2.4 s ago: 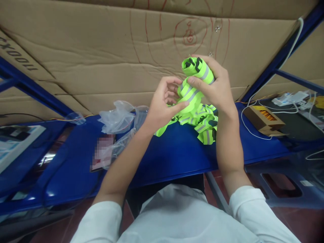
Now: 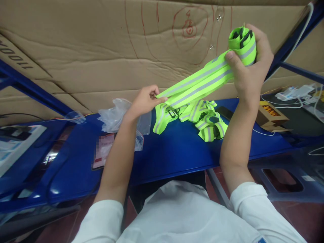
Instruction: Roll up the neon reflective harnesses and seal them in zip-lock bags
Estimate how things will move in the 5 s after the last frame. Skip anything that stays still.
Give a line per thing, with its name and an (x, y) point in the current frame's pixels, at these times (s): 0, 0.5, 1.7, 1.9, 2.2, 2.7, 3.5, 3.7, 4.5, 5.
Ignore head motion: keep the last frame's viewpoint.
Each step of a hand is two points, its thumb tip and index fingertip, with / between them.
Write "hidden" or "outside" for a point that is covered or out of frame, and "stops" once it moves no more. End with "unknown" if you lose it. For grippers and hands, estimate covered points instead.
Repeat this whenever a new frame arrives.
neon reflective harness: (220, 68) (223, 69) (216, 68) (217, 67) (206, 75) (184, 96) (178, 101) (173, 102) (178, 88) (173, 91)
left hand: (171, 102)/(156, 98) (164, 98)/(151, 88) (170, 91)/(161, 77) (173, 99)/(167, 80) (167, 114)/(171, 80) (189, 113)/(189, 101) (184, 124)/(187, 107) (183, 115)/(185, 99) (187, 116)/(187, 102) (173, 117)/(176, 107)
right hand: (230, 60)/(246, 28) (245, 47)/(251, 34) (230, 55)/(241, 37) (230, 55)/(241, 35) (197, 75)/(204, 50) (174, 87)/(179, 81) (171, 78)/(176, 90) (171, 77)/(174, 82) (170, 86)/(172, 77) (174, 69)/(167, 82)

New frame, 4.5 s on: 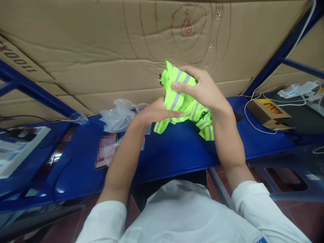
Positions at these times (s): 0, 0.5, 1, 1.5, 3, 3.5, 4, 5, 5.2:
neon reflective harness: (177, 88) (173, 90) (165, 92) (166, 77) (184, 68) (184, 77) (182, 102) (180, 109) (175, 102)
clear zip-lock bag: (142, 111) (142, 111) (142, 111) hidden (145, 120) (158, 95) (169, 104) (171, 111) (165, 105)
left hand: (187, 116)/(186, 101) (173, 116)/(176, 107) (170, 107)/(168, 98) (176, 85)/(163, 83) (153, 114)/(142, 98) (162, 103)/(160, 69) (172, 113)/(172, 92) (183, 121)/(182, 100) (177, 116)/(177, 89)
right hand: (169, 85)/(171, 77) (173, 69)/(166, 81) (168, 72)/(163, 79) (167, 72)/(168, 74) (178, 67)/(181, 61) (182, 81)/(179, 73) (180, 105)/(180, 99) (181, 115)/(181, 107) (169, 100)/(175, 97)

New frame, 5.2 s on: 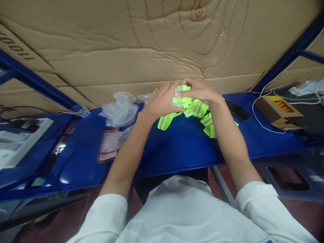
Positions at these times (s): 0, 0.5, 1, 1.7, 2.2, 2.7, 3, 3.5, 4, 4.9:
neon reflective harness: (180, 96) (169, 94) (167, 111) (198, 118) (176, 110) (173, 110) (173, 111) stops
clear zip-lock bag: (170, 99) (169, 91) (166, 113) (196, 111) (177, 107) (173, 106) (173, 108) stops
left hand: (181, 112)/(182, 82) (183, 99)/(174, 70) (182, 107)/(183, 74) (177, 98)/(186, 87) (178, 95)/(176, 94) (169, 95)/(166, 91) (169, 97)/(167, 92) (169, 97)/(165, 97) (171, 98)/(168, 97) (172, 98)/(170, 99)
right hand: (174, 94)/(180, 91) (168, 70)/(168, 89) unknown

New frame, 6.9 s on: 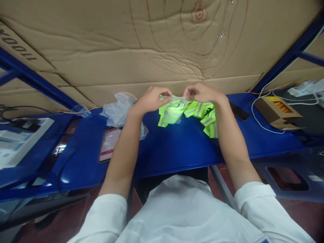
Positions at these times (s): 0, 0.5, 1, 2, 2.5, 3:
neon reflective harness: (174, 112) (166, 109) (143, 100) (146, 102) (147, 103) hidden
clear zip-lock bag: (174, 109) (166, 106) (143, 98) (145, 98) (149, 100) hidden
neon reflective harness: (164, 118) (164, 118) (164, 118) (167, 107) (167, 112) (180, 120)
left hand: (170, 99)/(172, 98) (160, 97)/(160, 97) (138, 89)/(138, 90) (143, 89)/(134, 83) (148, 88)/(141, 80) unknown
right hand: (187, 100)/(184, 100) (191, 100)/(189, 97) (198, 97)/(199, 96) (171, 116)/(164, 107) (172, 95)/(171, 95) (178, 91)/(181, 93)

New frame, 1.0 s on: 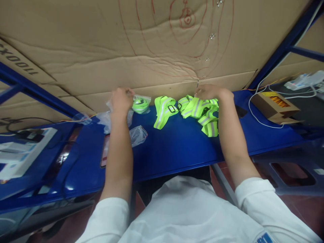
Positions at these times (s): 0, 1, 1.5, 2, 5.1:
neon reflective harness: (141, 104) (144, 106) (146, 107) hidden (135, 109)
clear zip-lock bag: (141, 103) (143, 102) (146, 104) hidden (135, 108)
neon reflective harness: (166, 110) (165, 110) (170, 113) (182, 120) (170, 109)
left hand: (135, 94)/(135, 95) (140, 94)/(131, 88) (145, 92)/(137, 85) unknown
right hand: (194, 98)/(195, 96) (170, 118)/(162, 110) (168, 97)/(167, 98) (173, 93)/(177, 96) (183, 102)/(177, 98)

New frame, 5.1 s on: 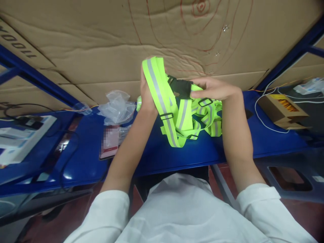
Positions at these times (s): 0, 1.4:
neon reflective harness: (175, 105) (177, 114)
right hand: (190, 98)/(183, 94) (178, 95)/(170, 79)

